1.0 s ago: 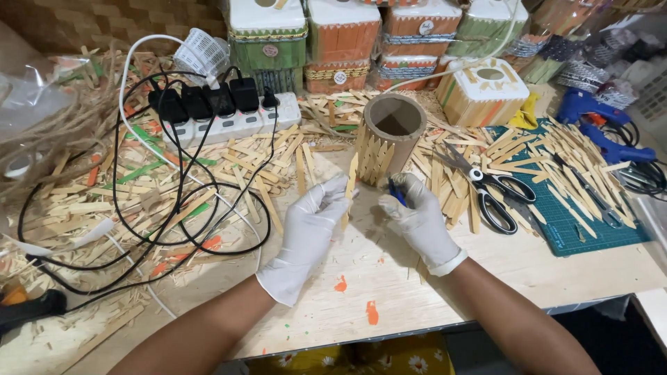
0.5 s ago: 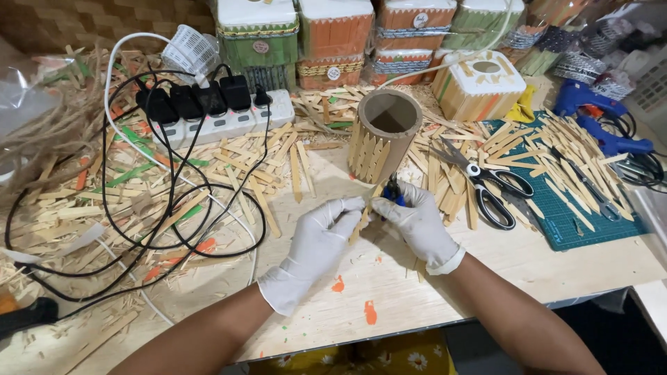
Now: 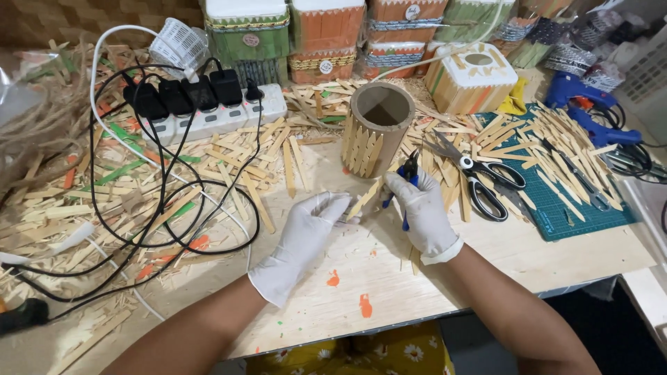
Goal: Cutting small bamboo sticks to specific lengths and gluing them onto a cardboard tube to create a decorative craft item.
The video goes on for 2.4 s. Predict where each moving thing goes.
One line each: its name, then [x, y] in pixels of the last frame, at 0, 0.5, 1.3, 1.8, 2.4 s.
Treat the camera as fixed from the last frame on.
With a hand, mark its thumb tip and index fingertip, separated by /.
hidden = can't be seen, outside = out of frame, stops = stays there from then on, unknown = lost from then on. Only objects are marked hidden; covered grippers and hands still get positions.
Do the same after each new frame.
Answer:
pointed flat bamboo stick: [364, 199] [368, 195] [364, 173] [367, 207] [328, 203]
blue-handled cutting pliers: [406, 177] [410, 177] [434, 191] [438, 208] [443, 234]
left hand: [356, 203]/[359, 195] [358, 214]/[354, 199] [343, 203]/[338, 187] [340, 210]/[343, 193] [311, 218]/[308, 206]
right hand: [380, 174]/[383, 187] [383, 170]/[389, 181] [414, 193]/[429, 169] [407, 193]/[407, 183] [352, 189]/[352, 182]

